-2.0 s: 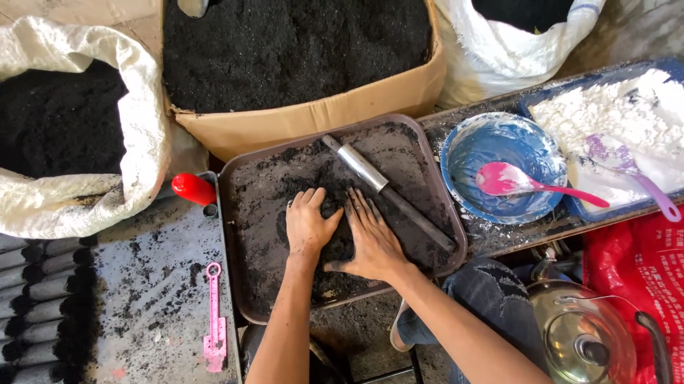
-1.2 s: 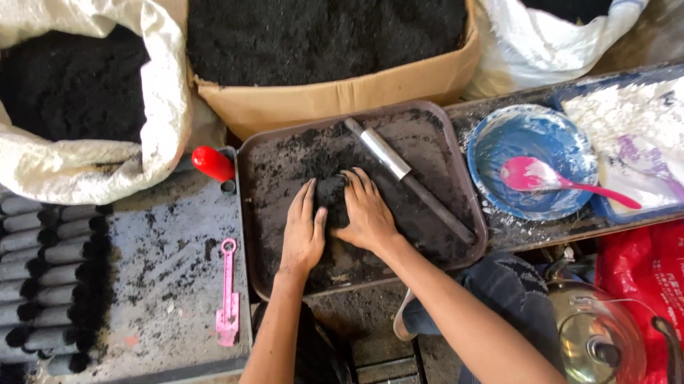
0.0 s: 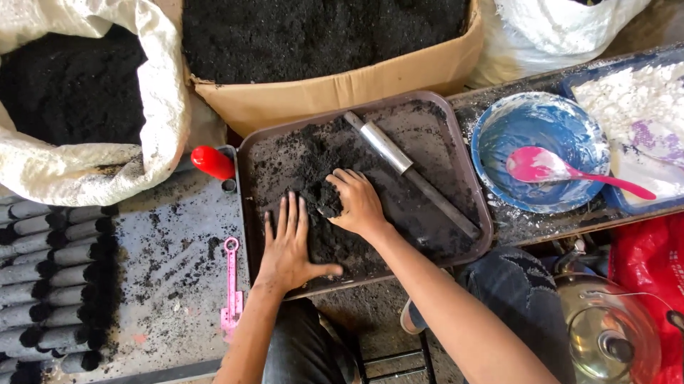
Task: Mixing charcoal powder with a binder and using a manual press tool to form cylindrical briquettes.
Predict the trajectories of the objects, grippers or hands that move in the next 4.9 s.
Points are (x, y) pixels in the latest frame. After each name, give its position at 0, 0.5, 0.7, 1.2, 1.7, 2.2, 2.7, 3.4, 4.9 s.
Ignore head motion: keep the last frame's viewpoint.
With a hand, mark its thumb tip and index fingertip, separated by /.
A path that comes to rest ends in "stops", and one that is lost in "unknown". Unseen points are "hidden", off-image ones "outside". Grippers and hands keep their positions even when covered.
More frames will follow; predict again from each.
shiny metal tube mold: (386, 147) (386, 147) (386, 147) (386, 147) (386, 147) (386, 147) (386, 147) (386, 147) (274, 205)
damp black charcoal mixture: (326, 195) (340, 203) (352, 200) (343, 200) (326, 201) (319, 197) (361, 196) (357, 194) (340, 196)
left hand: (348, 277)/(304, 200) (353, 228)/(334, 176) (334, 224)/(337, 189) (339, 205)/(328, 172) (320, 204)/(311, 174) (323, 207)/(305, 182) (394, 207)/(368, 169) (366, 193)/(351, 179) (304, 210)/(289, 195)
right hand: (331, 214)/(327, 178) (348, 230)/(343, 177) (374, 228)/(364, 182) (342, 254)/(344, 174) (332, 226)/(326, 198) (337, 218)/(317, 193) (389, 201)/(391, 174) (390, 187)/(402, 174) (416, 188)/(431, 173)

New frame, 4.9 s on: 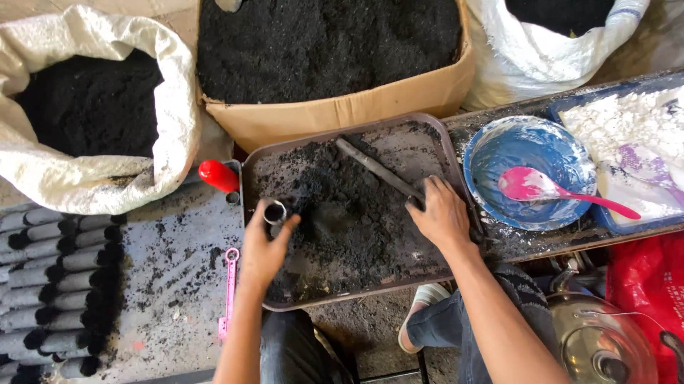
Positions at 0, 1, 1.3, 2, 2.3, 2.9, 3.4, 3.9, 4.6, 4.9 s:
shiny metal tube mold: (275, 215) (279, 247) (282, 245) (274, 244) (256, 242) (276, 251) (278, 251) (277, 250) (282, 246) (284, 246)
damp black charcoal mixture: (337, 208) (325, 215) (325, 210) (326, 214) stops
left hand: (303, 220)/(289, 205) (298, 248)/(282, 238) (286, 230)/(258, 226) (246, 230)/(268, 231) (279, 233)/(255, 228) (292, 235)/(285, 237) (293, 234)/(286, 235) (292, 235)/(286, 236) (294, 231)/(286, 234) (299, 235)/(290, 236)
right hand: (410, 202)/(424, 188) (339, 227)/(329, 210) (343, 227)/(332, 209) (349, 183)/(359, 175) (352, 182)/(353, 178) (311, 192)/(310, 191) (325, 237)/(310, 216) (307, 221)/(309, 210) (297, 217)/(291, 208) (276, 248)/(265, 221)

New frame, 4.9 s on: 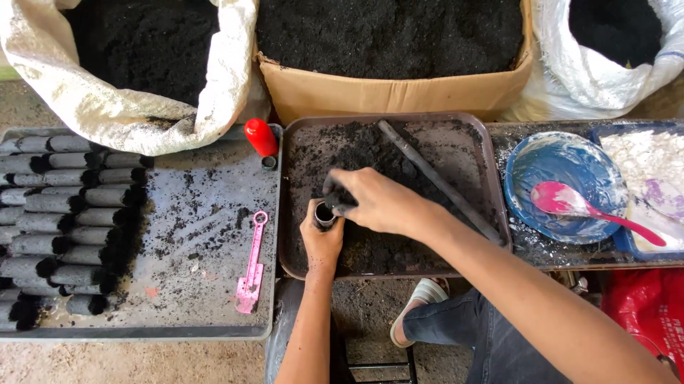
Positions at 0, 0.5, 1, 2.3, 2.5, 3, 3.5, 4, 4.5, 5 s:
right hand: (338, 211)/(326, 184) (339, 224)/(329, 197) (375, 227)/(368, 196) (415, 158)/(421, 180) (418, 149)/(404, 166) (424, 158)/(427, 183) (383, 196)/(384, 180) (341, 190)/(341, 191) (331, 216)/(320, 185) (330, 220)/(320, 199)

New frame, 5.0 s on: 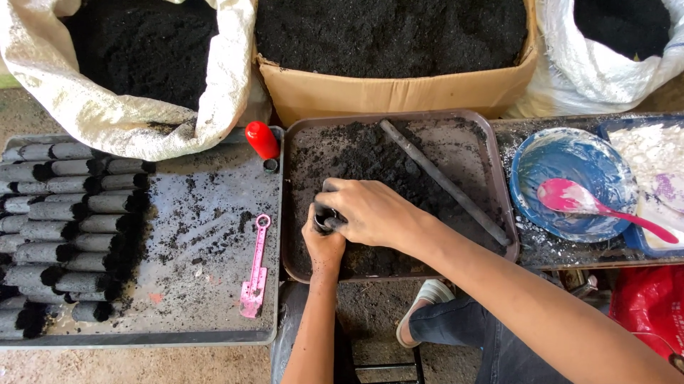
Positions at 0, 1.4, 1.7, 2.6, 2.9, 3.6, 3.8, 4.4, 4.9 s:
right hand: (333, 224)/(322, 202) (330, 222)/(322, 205) (343, 217)/(337, 198) (439, 238)/(418, 217) (437, 228)/(422, 221) (402, 202)/(415, 175) (391, 199)/(391, 192) (339, 205)/(325, 192) (337, 216)/(324, 198)

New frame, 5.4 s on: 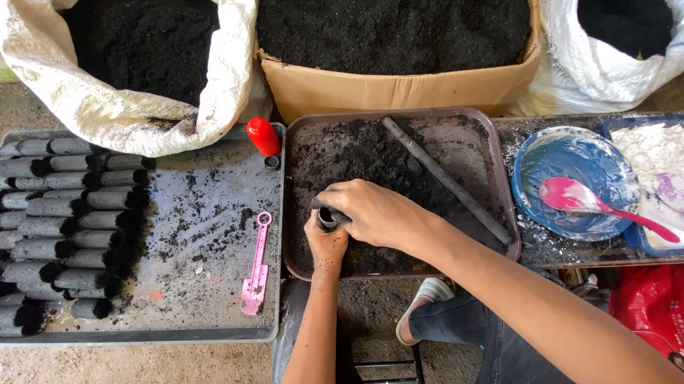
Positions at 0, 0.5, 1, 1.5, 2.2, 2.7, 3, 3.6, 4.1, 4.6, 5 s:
right hand: (345, 223)/(323, 203) (402, 232)/(392, 218) (409, 244)/(398, 231) (410, 243)/(401, 236) (337, 221)/(334, 207) (414, 229)/(412, 200) (422, 239)/(415, 216) (382, 217)/(379, 206) (339, 218)/(333, 198) (348, 232)/(345, 224) (347, 230)/(348, 222)

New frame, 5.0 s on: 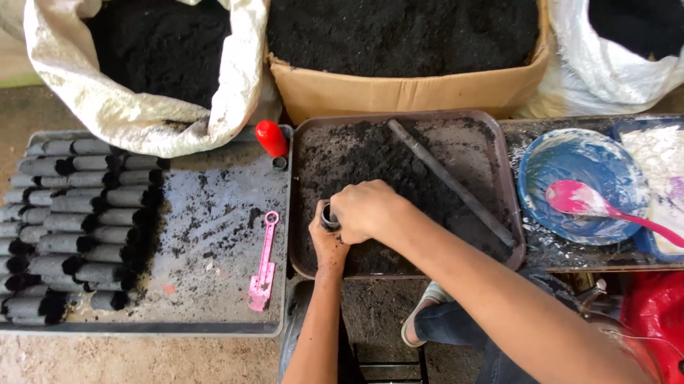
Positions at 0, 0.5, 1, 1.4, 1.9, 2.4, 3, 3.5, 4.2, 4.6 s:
right hand: (349, 229)/(350, 222) (347, 226)/(348, 222) (348, 235)/(346, 228) (345, 237)/(347, 228) (419, 187)/(419, 164) (428, 192)/(424, 171) (329, 224)/(330, 195) (411, 245)/(405, 221) (428, 253)/(417, 240) (357, 225)/(354, 214)

